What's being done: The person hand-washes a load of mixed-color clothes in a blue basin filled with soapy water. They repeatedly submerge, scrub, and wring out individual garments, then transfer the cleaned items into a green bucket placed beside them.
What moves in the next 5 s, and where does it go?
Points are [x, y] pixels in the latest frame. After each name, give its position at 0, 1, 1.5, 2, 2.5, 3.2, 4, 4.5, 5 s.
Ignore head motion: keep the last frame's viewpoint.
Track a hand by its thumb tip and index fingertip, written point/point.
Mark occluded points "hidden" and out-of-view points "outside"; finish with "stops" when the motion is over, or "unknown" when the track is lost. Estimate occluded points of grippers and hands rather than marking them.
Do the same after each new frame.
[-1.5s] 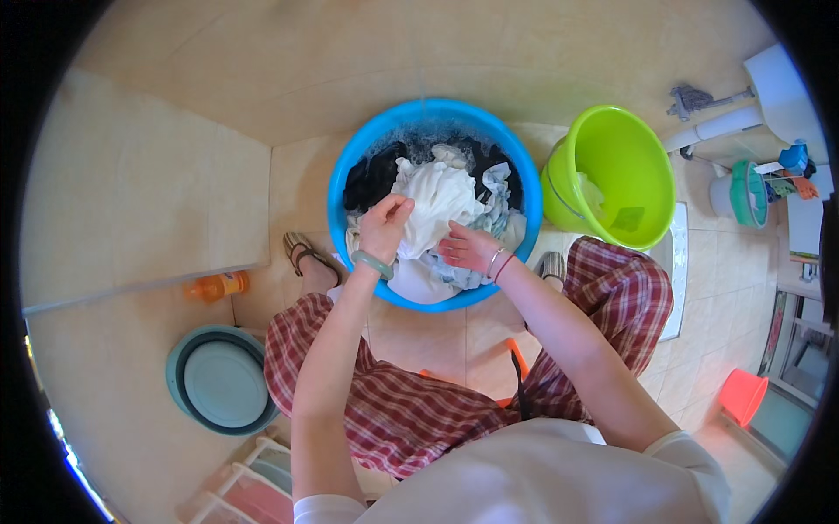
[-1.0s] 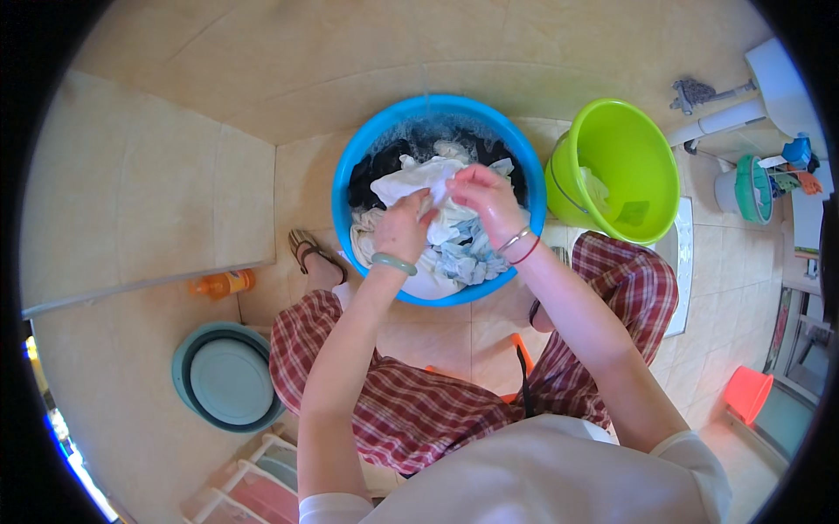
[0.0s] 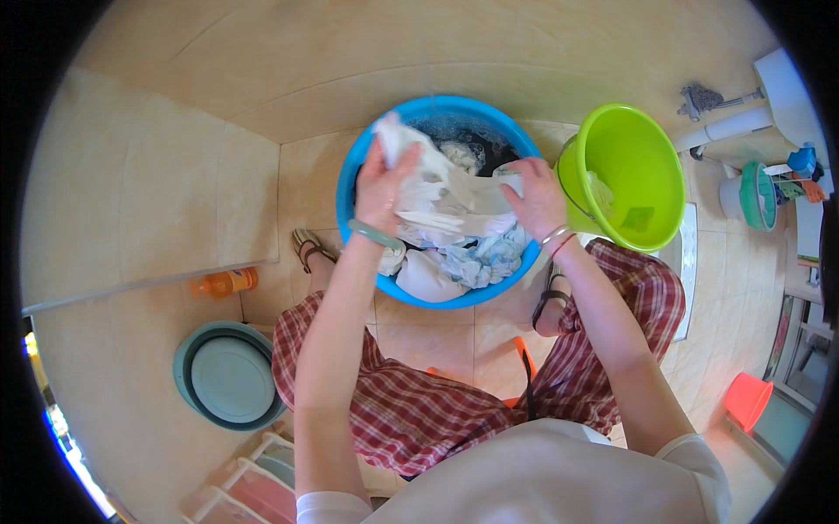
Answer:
white T-shirt: [439, 190] [481, 183] [439, 204] [455, 181] [479, 184] [469, 200] [444, 191] [437, 221] [436, 215]
left hand: [417, 148]/[401, 123] [522, 220]/[510, 204] [396, 179]/[398, 177] [402, 196]/[411, 188] [546, 207]/[527, 163] [524, 207]/[512, 200] [387, 187]/[395, 180] [447, 214]/[446, 218] [437, 220]/[435, 217]
right hand: [511, 178]/[516, 168] [459, 187]/[453, 162] [469, 198]/[464, 195] [513, 91]/[505, 78] [458, 188]/[442, 186] [461, 182]/[448, 181] [520, 141]/[519, 154] [434, 320]/[429, 313] [464, 209]/[467, 208]

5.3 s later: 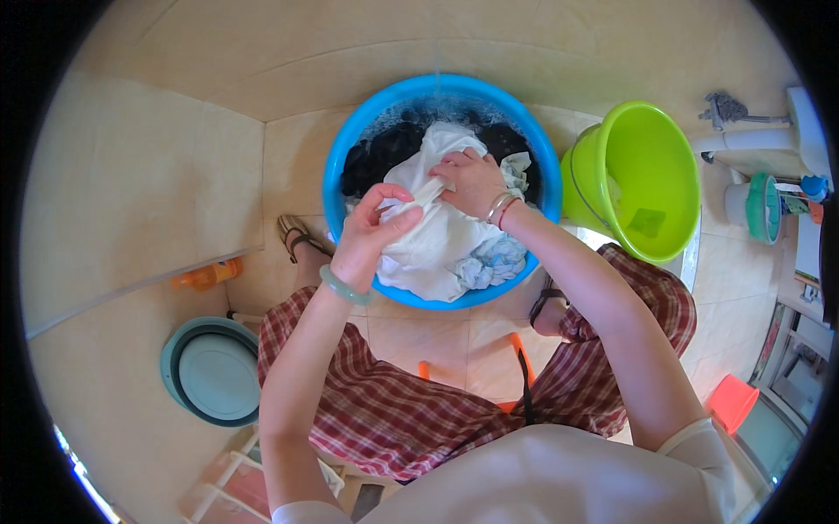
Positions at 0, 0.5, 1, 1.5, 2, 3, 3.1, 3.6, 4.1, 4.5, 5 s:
white T-shirt: [433, 216] [425, 205] [453, 126] [450, 119] [438, 136] [455, 146] [457, 145] [462, 108] [446, 45] [453, 140] [460, 136]
left hand: [414, 207]/[405, 195] [346, 188]/[351, 177] [388, 139]/[385, 117] [408, 125]/[409, 101] [439, 158]/[442, 129] [436, 131]/[432, 128] [436, 128]/[431, 127] [408, 113]/[411, 95] [398, 22]/outside [431, 145]/[443, 124] [437, 158]/[435, 141]
right hand: [446, 189]/[440, 175] [501, 179]/[494, 158] [562, 66]/[532, 35] [514, 97]/[497, 70] [467, 152]/[448, 126] [468, 142]/[469, 133] [474, 147]/[473, 138] [518, 102]/[505, 83] [530, 28]/outside [471, 155]/[458, 128] [460, 159]/[465, 143]

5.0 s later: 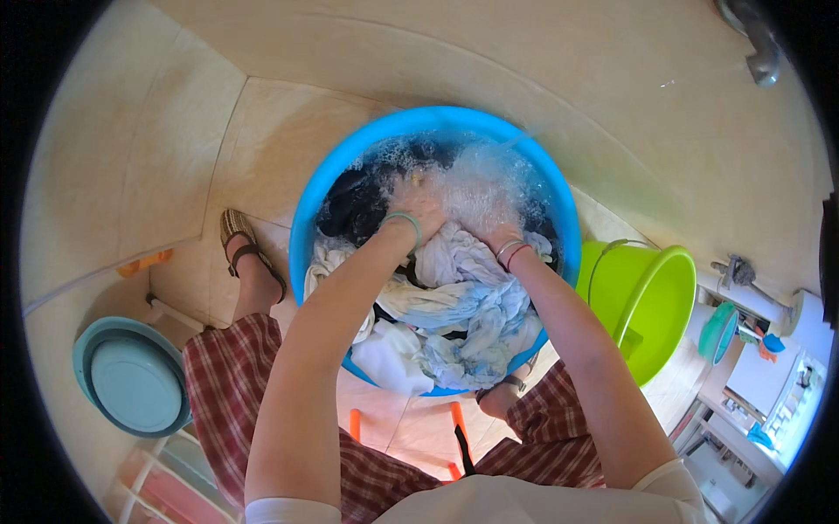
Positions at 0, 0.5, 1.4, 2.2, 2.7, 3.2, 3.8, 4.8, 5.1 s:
white T-shirt: [475, 190] [479, 188] [582, 246] [523, 294] [537, 276] [497, 285] [521, 335] [496, 293] [472, 316]
left hand: [441, 210]/[445, 186] [463, 182]/[467, 159] [573, 241]/[577, 222] [459, 210]/[522, 205] [464, 267]/[492, 268] [484, 300]/[520, 295] [491, 351]/[550, 348] [504, 325]/[487, 280] [493, 281]/[498, 273]
right hand: [463, 215]/[474, 195] [483, 187]/[488, 176] [553, 262]/[579, 211] [557, 387]/[570, 381] [624, 237]/[636, 196] [552, 268]/[538, 252] [542, 262]/[503, 253] [483, 255]/[489, 240] [477, 321]/[482, 277]

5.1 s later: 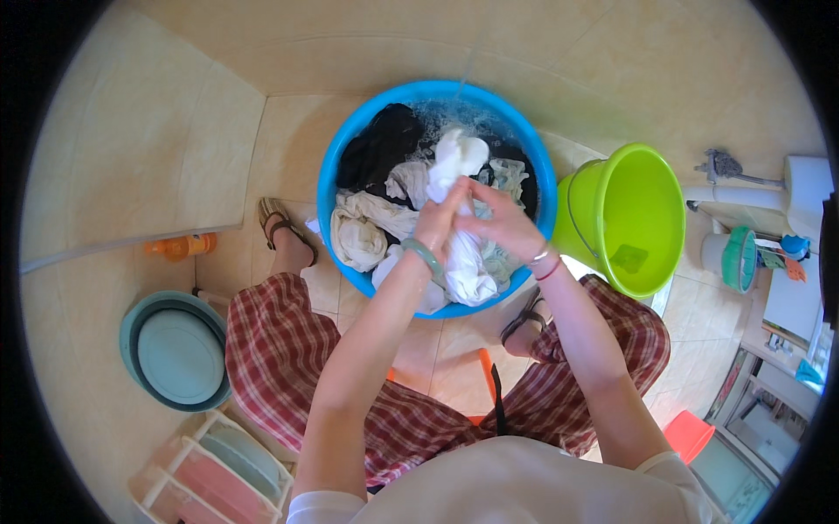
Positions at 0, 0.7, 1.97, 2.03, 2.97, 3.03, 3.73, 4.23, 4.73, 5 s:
white T-shirt: [459, 216] [472, 239] [447, 216] [447, 212] [551, 189] [582, 200] [634, 242] [614, 236] stops
white and brown garment: [409, 181] [409, 181] [409, 181] [409, 181] [409, 181] [409, 181] [409, 181] [409, 181] [458, 183] [486, 148]
left hand: [463, 176]/[475, 182] [500, 205]/[500, 199] [436, 176]/[451, 174] [424, 170]/[443, 165] [483, 154]/[536, 160] [520, 152]/[572, 162] [640, 214]/[626, 201] [419, 204]/[421, 188] [427, 205]/[419, 155] [439, 164]/[432, 138]
right hand: [459, 212]/[464, 189] [478, 152]/[466, 123] [485, 161]/[456, 172] [482, 183]/[453, 189] [633, 158]/[605, 142] [663, 175]/[645, 152] [650, 234]/[653, 225] [493, 197]/[494, 184] [491, 164]/[490, 171] [537, 101]/[550, 105]

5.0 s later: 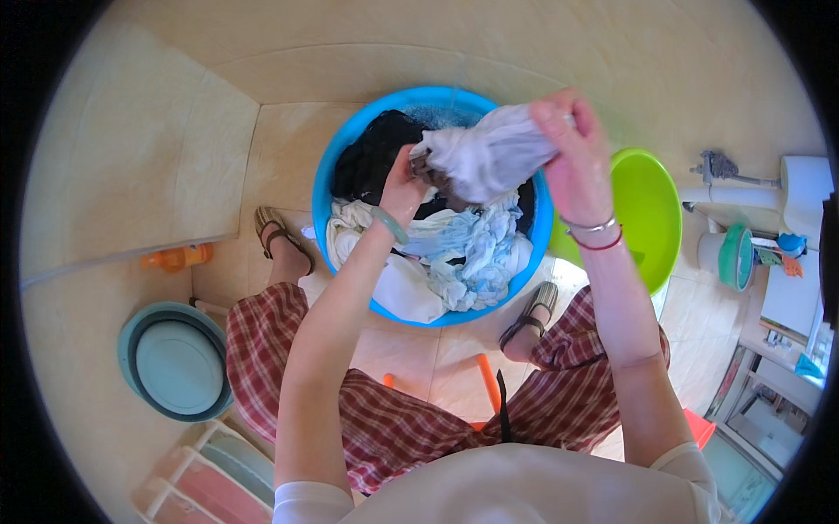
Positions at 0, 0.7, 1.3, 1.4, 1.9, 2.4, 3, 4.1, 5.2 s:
white and brown garment: [482, 157] [426, 155] [418, 144] [425, 148] [442, 140] [439, 147] [441, 162] [430, 179] [419, 148]
left hand: [436, 173]/[428, 147] [419, 175]/[424, 159] [408, 150]/[412, 145] [413, 149]/[413, 141] [426, 142]/[447, 145] [417, 154]/[414, 152] [435, 170]/[430, 161] [427, 171]/[435, 177] [423, 150]/[431, 151]
right hand: [534, 111]/[547, 115] [447, 172]/[447, 156] [439, 177]/[429, 169] [426, 209]/[414, 202] [406, 199]/[415, 187] [465, 140]/[471, 139] [459, 170]/[458, 164] [431, 176]/[438, 179] [441, 181]/[432, 170]

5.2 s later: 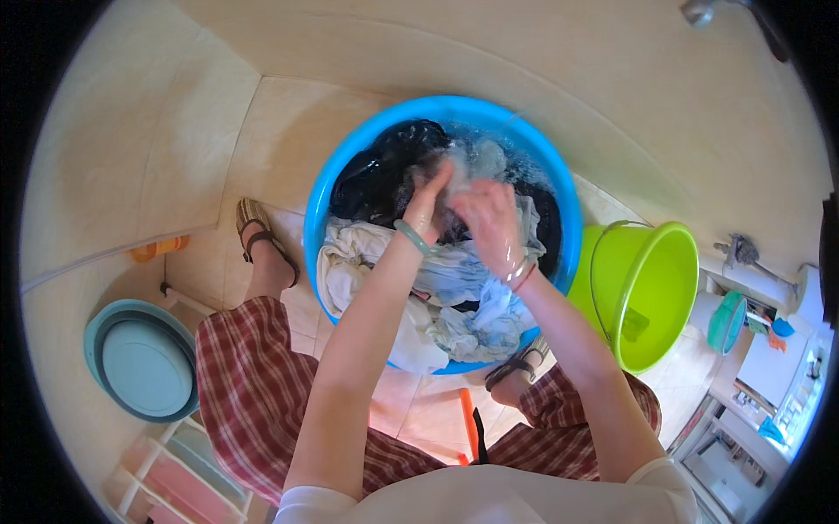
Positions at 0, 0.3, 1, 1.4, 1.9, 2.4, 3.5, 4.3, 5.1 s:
white and brown garment: [452, 190] [464, 232] [463, 235] [481, 213] [512, 177] [449, 184] [457, 200] [515, 266] [495, 274]
left hand: [444, 171]/[451, 170] [452, 173]/[468, 173] [426, 190]/[441, 197] [415, 223]/[413, 179] [434, 153]/[445, 126] [449, 221]/[458, 193] [446, 194]/[436, 175] [481, 235]/[507, 232] [519, 274]/[511, 255]
right hand: [461, 217]/[454, 203] [414, 303]/[402, 279] [483, 200]/[475, 207] [571, 190]/[549, 178] [588, 196]/[590, 169] [465, 212]/[467, 187] [476, 223]/[475, 202] [562, 237]/[531, 217] [515, 253]/[492, 233]

